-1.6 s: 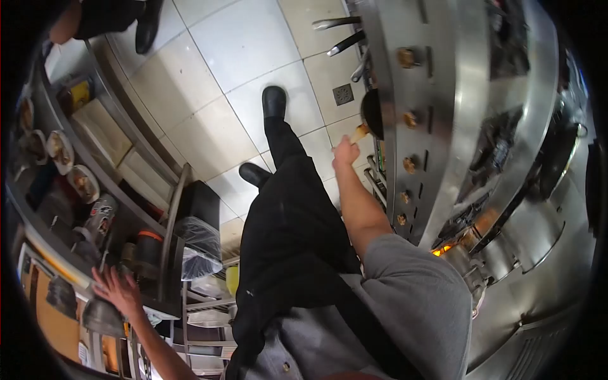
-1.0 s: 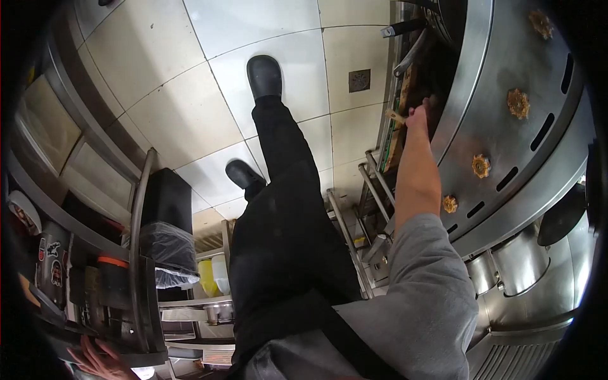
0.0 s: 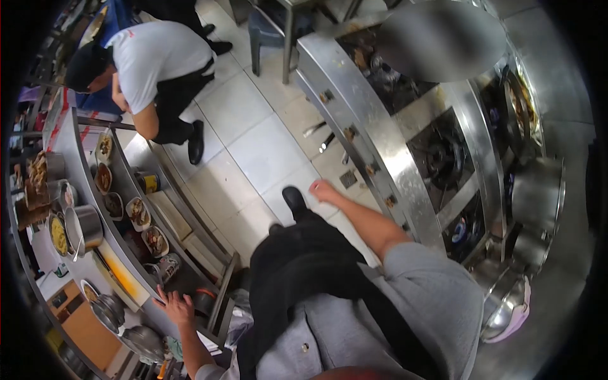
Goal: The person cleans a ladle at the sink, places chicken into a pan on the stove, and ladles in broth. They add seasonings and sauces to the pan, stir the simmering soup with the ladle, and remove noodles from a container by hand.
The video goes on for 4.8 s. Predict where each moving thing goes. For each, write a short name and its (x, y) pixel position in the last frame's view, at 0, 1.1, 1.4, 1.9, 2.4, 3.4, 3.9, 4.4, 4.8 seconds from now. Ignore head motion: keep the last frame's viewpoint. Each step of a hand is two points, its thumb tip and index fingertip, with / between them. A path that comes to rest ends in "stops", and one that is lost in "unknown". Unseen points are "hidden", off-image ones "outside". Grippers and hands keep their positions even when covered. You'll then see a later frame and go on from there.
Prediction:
silver frying pan: (316, 127) (310, 123) (276, 158) (374, 65) (400, 49) stops
left hand: (184, 297)/(178, 296) (182, 288)/(177, 286) (182, 295)/(178, 295) (183, 282)/(175, 280) (150, 69)/(150, 48) unknown
right hand: (308, 190)/(310, 191) (299, 168)/(301, 170) (297, 225)/(301, 228) (360, 161)/(361, 165) (406, 92)/(402, 101) unknown

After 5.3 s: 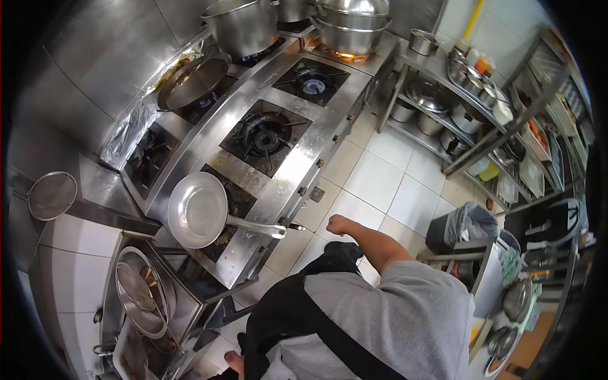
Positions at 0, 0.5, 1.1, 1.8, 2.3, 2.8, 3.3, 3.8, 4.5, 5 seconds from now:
black-handled kitchen knife: hidden hidden hidden hidden hidden (478, 352) (478, 352) (477, 344) (543, 243) (541, 248)
left hand: (224, 350)/(221, 349) (268, 340)/(266, 341) (337, 327)/(338, 328) (321, 327)/(326, 328) (359, 327)/(360, 327) (422, 332)/(418, 334) (476, 341)/(475, 346) (473, 350)/(472, 351) (543, 241)/(545, 241) (539, 249)/(542, 250)
right hand: (329, 228)/(332, 230) (339, 205)/(346, 207) (336, 208)/(337, 208) (332, 214)/(335, 211) (322, 225)/(322, 221) (326, 269)/(325, 265) (421, 372)/(416, 368) outside outside outside

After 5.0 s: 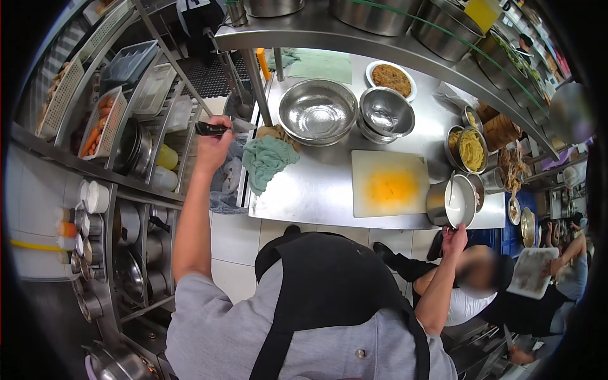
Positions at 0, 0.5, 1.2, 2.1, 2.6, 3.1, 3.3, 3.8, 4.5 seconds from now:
orange-stained white cutting board: (389, 184) (389, 184) (379, 187) (358, 191) (313, 207) (358, 258) (358, 284) (302, 203) (311, 197)
steel pot of white liquid: (452, 201) (453, 202) (448, 201) (433, 184) stops
white paper towel: hidden hidden hidden hidden (372, 196) (372, 196) (372, 196) (372, 196) (371, 228)
left hand: (229, 131)/(228, 124) (252, 145)/(247, 136) (374, 212)/(378, 190) (326, 218)/(321, 215) (258, 221)/(264, 205) (321, 265)/(330, 256) (332, 281)/(338, 277) (260, 242)/(266, 227) (264, 221)/(270, 211)
right hand: (459, 223)/(457, 222) (459, 222)/(457, 221) (457, 219)/(453, 222) (405, 214)/(404, 213) (351, 256)/(350, 254) (370, 300)/(372, 289) (361, 317)/(361, 307) (373, 228)/(373, 224) (379, 220)/(391, 211)

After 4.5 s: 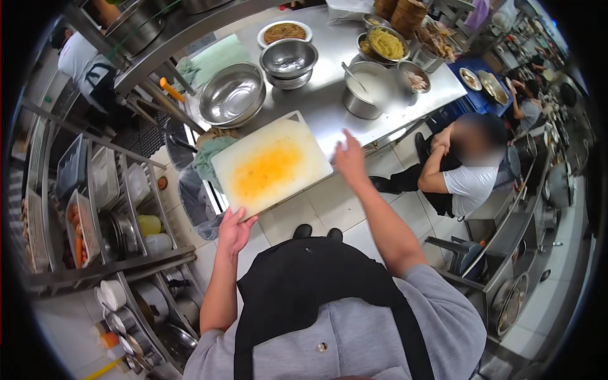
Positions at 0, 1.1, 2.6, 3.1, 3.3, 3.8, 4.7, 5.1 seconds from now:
steel pot of white liquid: (369, 89) (367, 90) outside hidden hidden hidden hidden hidden
steel ladle with wooden handle: hidden hidden hidden hidden hidden (530, 270) (527, 250) (515, 251)
left hand: (241, 208)/(242, 197) (352, 90)/(350, 94) outside (214, 280)/(217, 277) (281, 239)/(282, 240) (427, 209)/(423, 208) (495, 206)/(493, 202) (540, 228)/(539, 228)
right hand: (338, 145)/(344, 132) (404, 264)/(402, 266) (317, 250)/(322, 248) (341, 263)/(341, 262) (366, 281)/(364, 280) (447, 289)/(443, 284) (526, 255)/(525, 256) (514, 251)/(512, 251)

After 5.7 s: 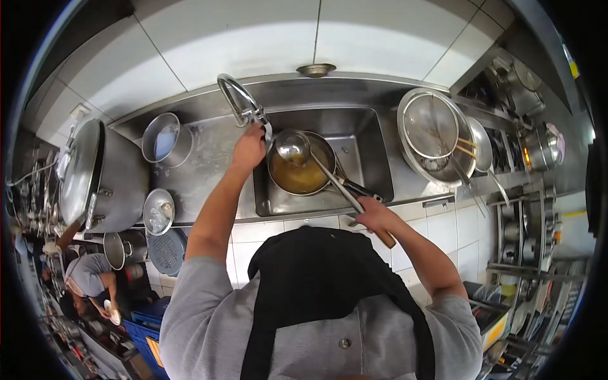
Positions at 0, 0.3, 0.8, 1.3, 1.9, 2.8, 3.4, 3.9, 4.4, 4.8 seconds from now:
steel ladle with wooden handle: (328, 175) (321, 189) (334, 182) (343, 187) (367, 191) (363, 187) (357, 188) (361, 192) (362, 185) (348, 199)
blue sponge: (164, 142) (164, 142) (168, 135) (288, 162) (339, 128) (334, 118) (321, 124) (324, 149) (338, 155) (315, 164)
left hand: (260, 140)/(261, 135) (277, 169)/(272, 157) (166, 141)/(160, 133) (278, 159)/(274, 144) (337, 137)/(335, 127) (328, 129)/(332, 123) (314, 132)/(320, 127) (322, 151)/(321, 145) (336, 164)/(334, 147) (317, 171)/(316, 149)
right hand: (359, 214)/(360, 207) (340, 225)/(345, 225) (366, 237)/(371, 223) (368, 238)/(368, 234) (384, 240)/(384, 237) (378, 240)/(378, 235) (376, 240)/(377, 236) (380, 241)/(381, 240) (383, 236)/(384, 229) (380, 248)/(379, 230)

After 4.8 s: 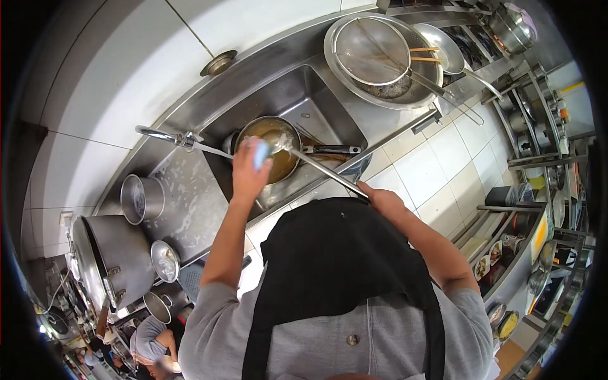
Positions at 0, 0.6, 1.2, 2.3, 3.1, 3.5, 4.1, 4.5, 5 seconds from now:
steel ladle with wooden handle: (318, 167) (313, 174) (310, 172) (295, 175) (302, 156) (307, 171) (308, 167) (311, 162) (317, 163)
blue sponge: (260, 154) (256, 150) (267, 131) (243, 158) (239, 159) (249, 155) (265, 148) (254, 155) (271, 139)
left hand: (265, 159)/(254, 139) (261, 145)/(257, 139) (270, 133)/(267, 130) (252, 156)/(249, 158) (254, 154)/(242, 151) (265, 149)/(261, 149) (260, 146)/(250, 144) (261, 155)/(253, 152) (274, 145)/(270, 140)
right hand: (372, 205)/(362, 187) (374, 201)/(371, 193) (369, 194)/(365, 188) (360, 180)/(358, 176) (360, 175)/(357, 168) (370, 179)/(368, 174) (370, 168)/(368, 164) (377, 165)/(376, 161) (380, 163)/(379, 159)

